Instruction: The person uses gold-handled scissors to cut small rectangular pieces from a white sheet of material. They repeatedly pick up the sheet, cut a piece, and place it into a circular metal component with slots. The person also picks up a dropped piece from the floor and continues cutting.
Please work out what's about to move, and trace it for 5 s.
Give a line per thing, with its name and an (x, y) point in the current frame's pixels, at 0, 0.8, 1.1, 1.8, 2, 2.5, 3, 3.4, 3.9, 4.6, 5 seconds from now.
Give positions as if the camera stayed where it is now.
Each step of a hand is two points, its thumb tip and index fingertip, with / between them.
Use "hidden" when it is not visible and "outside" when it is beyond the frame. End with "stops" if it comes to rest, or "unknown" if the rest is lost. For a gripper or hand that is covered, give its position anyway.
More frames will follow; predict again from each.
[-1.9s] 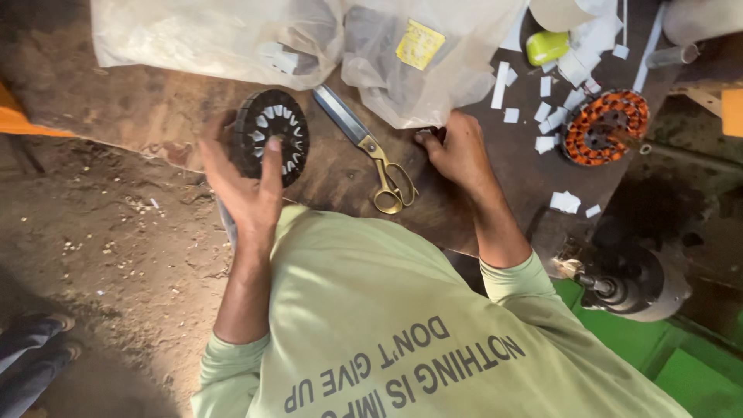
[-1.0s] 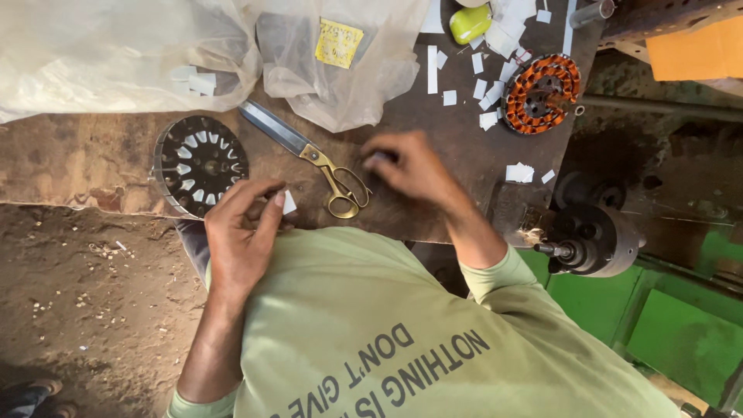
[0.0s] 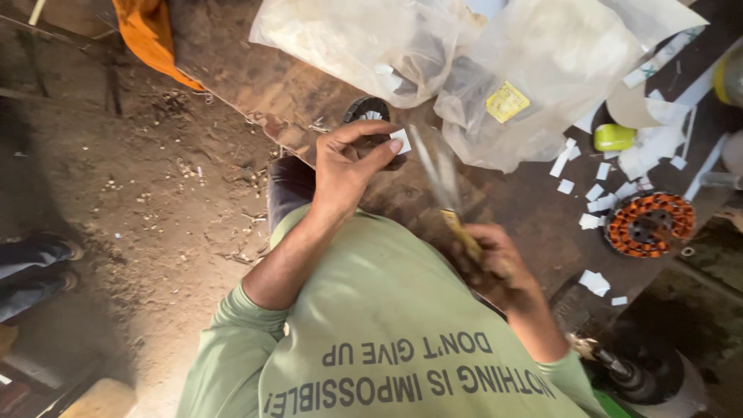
gold-handled scissors: (453, 221) (417, 192) (416, 194) (445, 186) (433, 196) (420, 198) (442, 207) (502, 206) stops
small white paper piece: (399, 142) (391, 130) (392, 133) (386, 129) (393, 128) (392, 130) (421, 142) (321, 143) (287, 158) (289, 152) (279, 168)
left hand: (395, 146)/(395, 130) (387, 132)/(385, 117) (389, 135)/(388, 122) (384, 131)/(376, 119) (391, 133)/(391, 114) (391, 133)/(390, 118) (421, 146)/(423, 131) (318, 148)/(318, 131) (287, 162)/(283, 149) (287, 159)/(284, 144) (276, 173)/(270, 160)
right hand: (484, 259)/(456, 251) (450, 231)/(424, 228) (434, 232)/(423, 233) (453, 215)/(444, 224) (461, 235)/(433, 230) (441, 232)/(424, 237) (439, 239)/(448, 245) (452, 192)/(444, 183) (395, 89)/(390, 72) (407, 123)/(393, 100) (422, 159)/(419, 137)

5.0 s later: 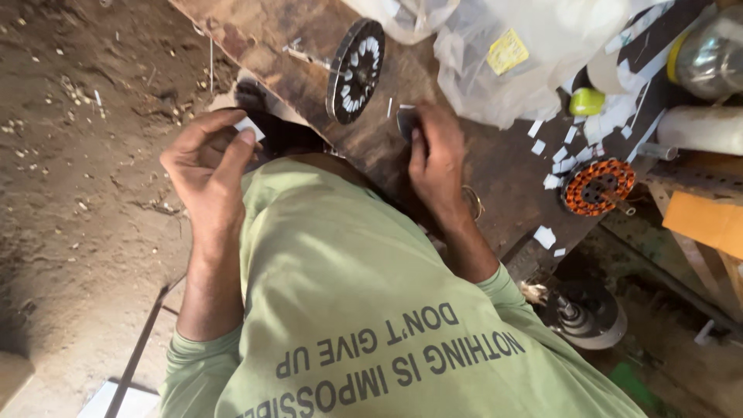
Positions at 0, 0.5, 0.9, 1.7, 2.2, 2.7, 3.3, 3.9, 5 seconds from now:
black slotted metal stator with shaft: (356, 71) (356, 71) (356, 71) (356, 71) (356, 71) (356, 71) (356, 71) (336, 102) (324, 102)
small white paper piece: (250, 129) (243, 148) (214, 151) (199, 167) (210, 162) (199, 167) (299, 167) (392, 79) hidden
left hand: (246, 135)/(238, 117) (241, 153)/(232, 134) (214, 158)/(202, 140) (196, 170)/(184, 156) (207, 164)/(196, 149) (197, 168)/(184, 153) (298, 184)/(291, 158) (318, 82)/(322, 65) (338, 95)/(318, 75)
right hand: (417, 131)/(419, 106) (452, 146)/(452, 122) (389, 180)/(384, 168) (391, 158)/(389, 156) (360, 188)/(362, 182) (290, 169)/(285, 166) (307, 168)/(300, 149) (393, 101)/(395, 91) (351, 71)/(342, 60)

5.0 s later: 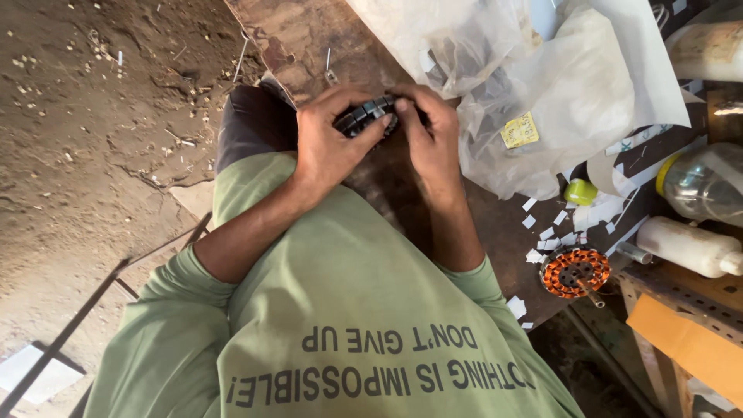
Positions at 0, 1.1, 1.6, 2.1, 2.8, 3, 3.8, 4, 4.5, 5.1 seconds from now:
black slotted metal stator with shaft: (368, 117) (390, 172) (385, 172) (389, 181) (396, 188) (399, 180) (408, 168) (408, 176) (409, 169) (382, 109)
left hand: (386, 116)/(374, 94) (396, 179)/(397, 141) (394, 175)/(396, 141) (393, 196)/(408, 159) (395, 204)/(417, 167) (399, 199)/(426, 163) (409, 190)/(434, 174) (405, 194)/(437, 169) (410, 191)/(436, 165) (392, 95)/(384, 39)
right hand: (400, 99)/(394, 87) (417, 168)/(415, 151) (412, 164)/(411, 147) (537, 196)/(548, 166) (550, 195)/(559, 160) (478, 196)/(476, 166) (415, 185)/(426, 174) (416, 185)/(428, 172) (420, 184)/(428, 169) (411, 94)/(410, 72)

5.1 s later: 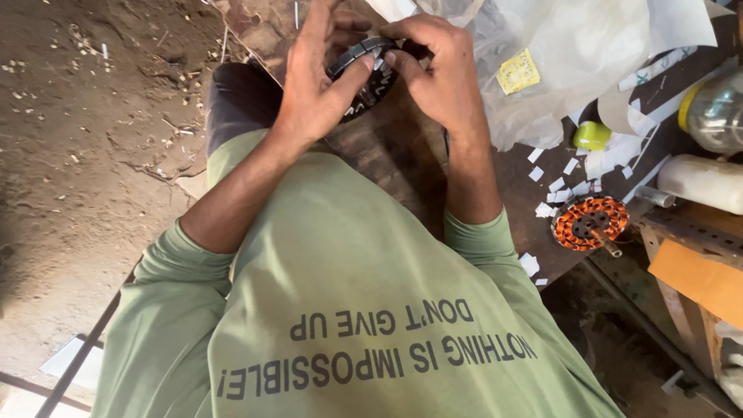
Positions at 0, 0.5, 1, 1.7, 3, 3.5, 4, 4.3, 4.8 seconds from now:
black slotted metal stator with shaft: (362, 77) (373, 78) (367, 76) (327, 73) (313, 64) (304, 47) stops
small white paper piece: hidden hidden (414, 88) (324, 13) outside (307, 5) outside (340, 49) (438, 139)
white rectangular paper offcut: hidden hidden hidden hidden hidden hidden hidden (517, 142) (469, 107)
left hand: (368, 59)/outside (377, 44)/outside (417, 84)/(425, 66) (330, 26)/(314, 15) (314, 6)/outside (316, 16)/(295, 5) outside (373, 84)/(380, 85) (420, 136)/(431, 125)
right hand: (390, 55)/(385, 30) (399, 41)/(407, 40) (414, 96)/(417, 90) (536, 176)/(552, 176) (597, 178)/(608, 174) unknown

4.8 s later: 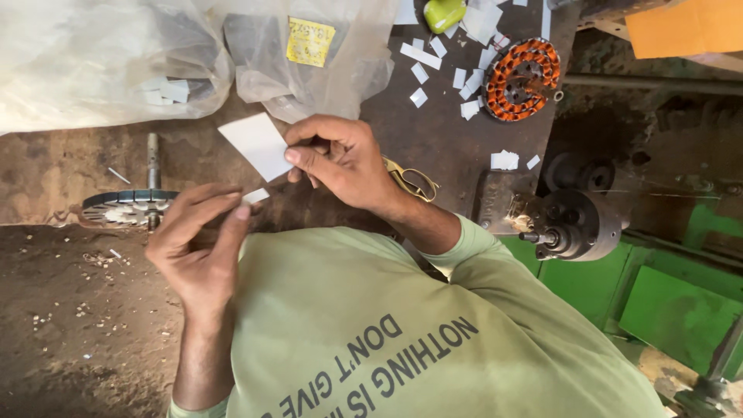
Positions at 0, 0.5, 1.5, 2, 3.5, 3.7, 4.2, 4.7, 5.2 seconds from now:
gold-handled scissors: (390, 168) (390, 168) (390, 168) (390, 168) (260, 185) (259, 185) (273, 178) (261, 179) (300, 151)
small white paper piece: (257, 196) (260, 181) (259, 178) (248, 179) (163, 171) (164, 173) (170, 174) hidden hidden
white rectangular paper offcut: (258, 145) (246, 153) (258, 126) (231, 124) (156, 118) (157, 120) (161, 121) (179, 83) (221, 29)
left hand: (242, 208)/(234, 197) (252, 188)/(240, 174) (250, 189)/(234, 175) (236, 193)/(221, 183) (159, 184)/(133, 175) (160, 183)/(136, 175) (165, 183)/(144, 176) (130, 203)/(109, 197) (144, 189)/(108, 168)
right hand: (293, 157)/(288, 150) (282, 165)/(279, 159) (299, 141)/(295, 133) (346, 147)/(343, 140) (311, 243)/(291, 208) (308, 246)/(293, 209) (289, 227)/(302, 209) (285, 227)/(296, 213) (324, 191)/(332, 186)

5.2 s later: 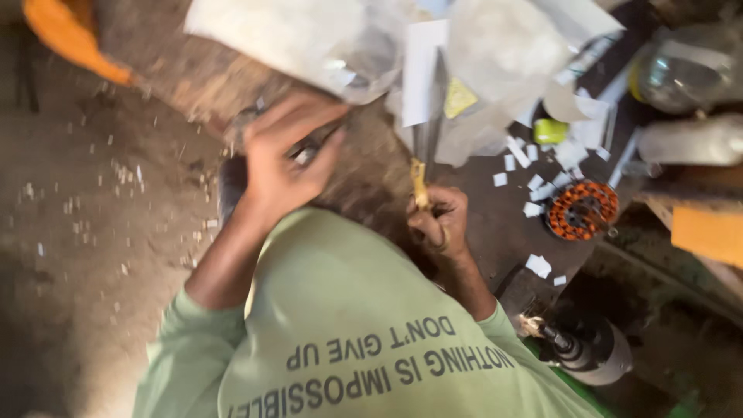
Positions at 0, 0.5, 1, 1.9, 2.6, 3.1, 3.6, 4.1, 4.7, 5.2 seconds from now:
black slotted metal stator with shaft: (253, 122) (253, 122) (253, 122) (253, 122) (299, 135) (300, 143) (266, 132) (182, 3) outside outside
gold-handled scissors: (418, 172) (559, 174) stops
white rectangular paper offcut: (424, 70) (604, 129) (616, 116) hidden hidden hidden hidden hidden hidden hidden
large curled white sheet: hidden hidden hidden outside (440, 4) (440, 10) (440, 10) (440, 10) (445, 10) (464, 19)
left hand: (335, 130)/(342, 103) (307, 152)/(307, 143) (278, 166)/(277, 162) (274, 175)/(269, 177) (318, 172)/(242, 111) (329, 178)/(233, 116) (295, 162)/(213, 109) (223, 156)/(187, 134) (257, 208)/(269, 196) (314, 209)/(323, 198)
right hand: (414, 210)/(417, 212) (557, 173)/(536, 188) (531, 179)/(546, 189) outside (327, 86)/(332, 66) (342, 136)/(307, 114) (306, 128)/(278, 108) outside (406, 149)/(416, 122) (451, 127)/(457, 108)

